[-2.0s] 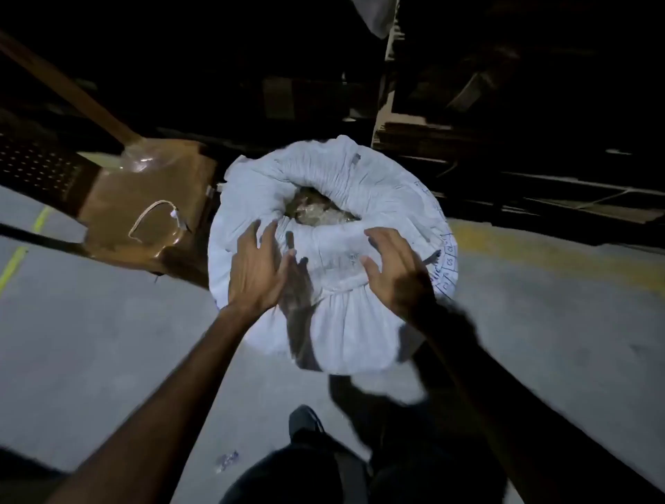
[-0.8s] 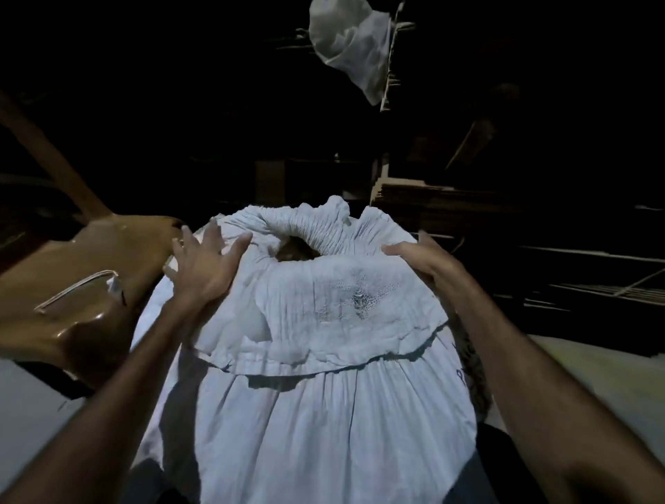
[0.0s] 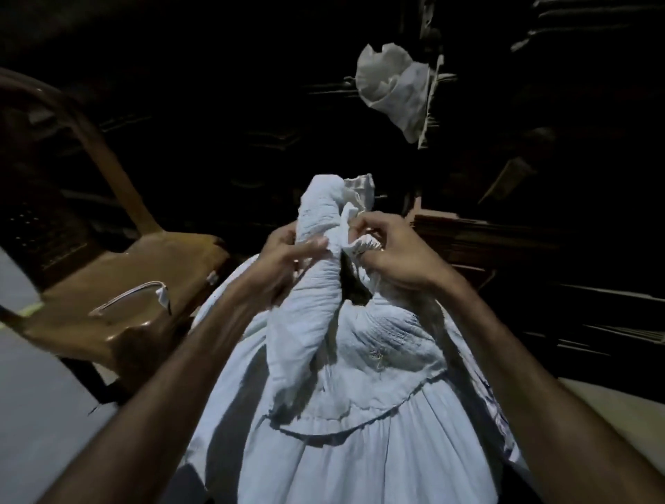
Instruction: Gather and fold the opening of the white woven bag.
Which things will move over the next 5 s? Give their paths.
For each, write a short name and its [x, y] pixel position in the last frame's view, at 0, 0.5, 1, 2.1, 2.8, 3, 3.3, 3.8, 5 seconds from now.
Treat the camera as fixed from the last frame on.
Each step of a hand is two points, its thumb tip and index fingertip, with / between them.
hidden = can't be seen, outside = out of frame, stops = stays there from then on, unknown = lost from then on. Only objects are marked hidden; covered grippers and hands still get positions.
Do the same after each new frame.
white woven bag: [345, 358] [344, 358] [351, 352] [352, 352] [345, 345] [343, 341] [350, 343] [355, 338] [362, 345]
left hand: [327, 247]/[330, 234] [329, 220]/[330, 220] [319, 208]/[325, 197] [336, 211]/[344, 213] [324, 181]/[335, 187] [311, 161]/[344, 176] [353, 204]/[346, 195] [343, 188]/[356, 178] [345, 196]/[362, 197]
right hand: [363, 258]/[354, 250] [334, 277]/[339, 249] [399, 302]/[415, 246] [380, 300]/[409, 241] [372, 207]/[364, 192] [371, 181]/[354, 154] [345, 170]/[340, 151] [338, 239]/[358, 224] [381, 221]/[381, 206]

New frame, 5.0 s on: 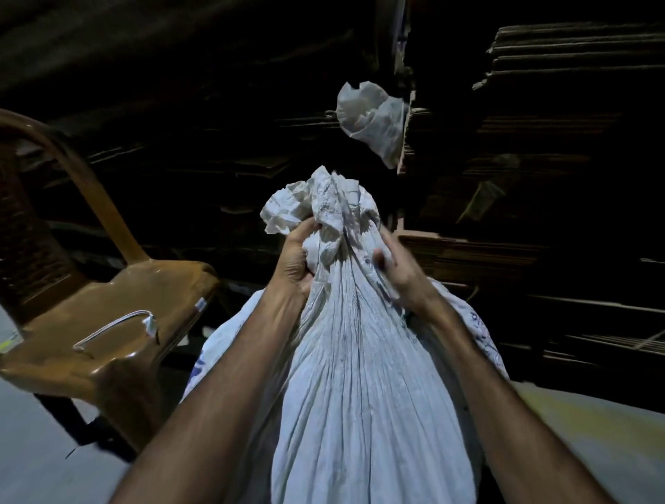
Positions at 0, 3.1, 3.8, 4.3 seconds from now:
white woven bag: [351, 364] [330, 398] [337, 399] [343, 395]
left hand: [330, 221]/[346, 221] [347, 319]/[355, 319] [323, 313]/[333, 316] [335, 306]/[331, 322]
right hand: [364, 243]/[364, 229] [313, 233]/[324, 232] [296, 364]/[305, 311] [312, 351]/[311, 326]

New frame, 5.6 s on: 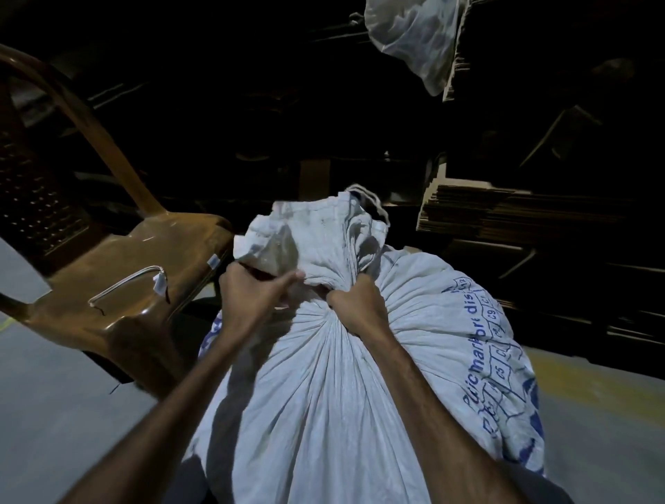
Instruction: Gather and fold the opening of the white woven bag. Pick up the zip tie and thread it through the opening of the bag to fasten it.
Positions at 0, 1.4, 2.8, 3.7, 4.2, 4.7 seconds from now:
white woven bag: [359, 369] [348, 351] [354, 373] [335, 357] [338, 355] [343, 355]
left hand: [300, 274]/[280, 276] [365, 229]/[364, 223] [314, 280]/[326, 240] [94, 309]/[105, 286] unknown
right hand: [328, 294]/[344, 289] [323, 265]/[312, 274] [322, 282]/[334, 283] [326, 286]/[342, 281] [327, 285]/[340, 282] [326, 283]/[336, 282]

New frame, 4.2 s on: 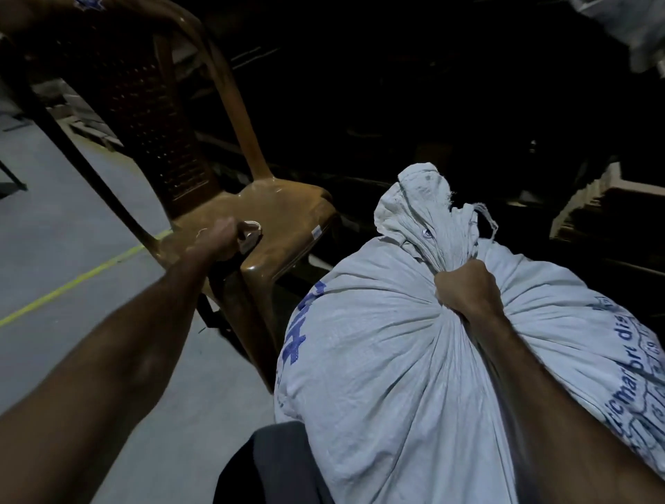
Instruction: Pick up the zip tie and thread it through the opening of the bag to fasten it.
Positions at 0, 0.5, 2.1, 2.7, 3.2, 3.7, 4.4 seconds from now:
white woven bag: [442, 358] [451, 360] [486, 383] [488, 380] [490, 377] [482, 380] [481, 382]
white zip tie: [243, 230] [246, 230] [418, 238] [457, 256] [533, 263] [513, 272] [510, 276]
right hand: [443, 280]/[455, 279] [446, 278]/[450, 279] [478, 264]/[481, 268] [484, 280]/[482, 275] [489, 290]/[509, 262] [478, 281]/[510, 252] [485, 289]/[512, 260]

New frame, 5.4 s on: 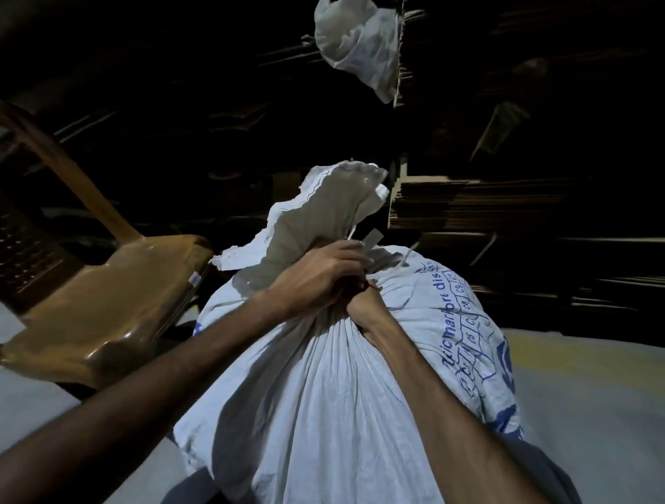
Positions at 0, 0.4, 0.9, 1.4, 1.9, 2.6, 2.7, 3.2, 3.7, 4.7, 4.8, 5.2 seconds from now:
white zip tie: [369, 258] [351, 255] [344, 255] [343, 258] [338, 256] [331, 263] [331, 262] [333, 265] [333, 269] stops
left hand: [347, 276]/[360, 274] [349, 270]/[341, 269] [337, 259]/[332, 254] [332, 277]/[341, 278] [335, 262]/[338, 270] [328, 264]/[333, 268] [329, 264]/[332, 268] [330, 267]/[329, 261] [329, 268]/[330, 261] [330, 272]/[334, 263] [332, 273]/[335, 266] [323, 257]/[336, 273]
right hand: [334, 287]/[335, 282] [332, 282]/[321, 276] [341, 253]/[321, 253] [333, 260]/[323, 264] [362, 253]/[342, 260] [345, 282]/[335, 292] [344, 283]/[336, 294] [346, 280]/[339, 292] [333, 274]/[326, 284] [346, 262]/[337, 262] [339, 263]/[332, 265] [348, 249]/[340, 262]

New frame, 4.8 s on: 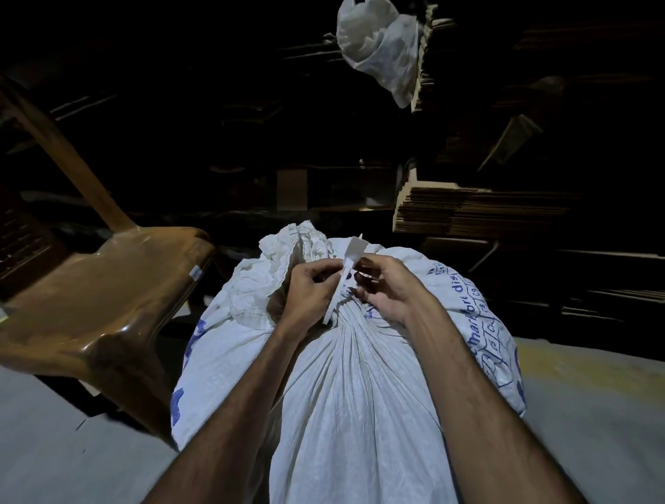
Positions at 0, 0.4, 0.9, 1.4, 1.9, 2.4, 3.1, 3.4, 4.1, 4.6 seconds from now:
white zip tie: [346, 272] [351, 272] [356, 278] [357, 280] [352, 311] [353, 324] [345, 331] [347, 332] [335, 329] [329, 327]
left hand: [345, 273]/[349, 265] [339, 256]/[350, 273] [359, 264]/[360, 279] [357, 277]/[359, 285] [346, 309]/[341, 311] [351, 340]/[352, 335] [338, 341]/[350, 330] [340, 342]/[352, 332] [329, 334]/[342, 345] [327, 331]/[344, 332]
right hand: [354, 263]/[348, 264] [363, 249]/[355, 261] [381, 243]/[377, 257] [382, 246]/[378, 261] [378, 270]/[359, 288] [379, 300]/[358, 322] [351, 335]/[340, 351] [346, 331]/[334, 344] [336, 310]/[345, 348] [339, 310]/[334, 322]

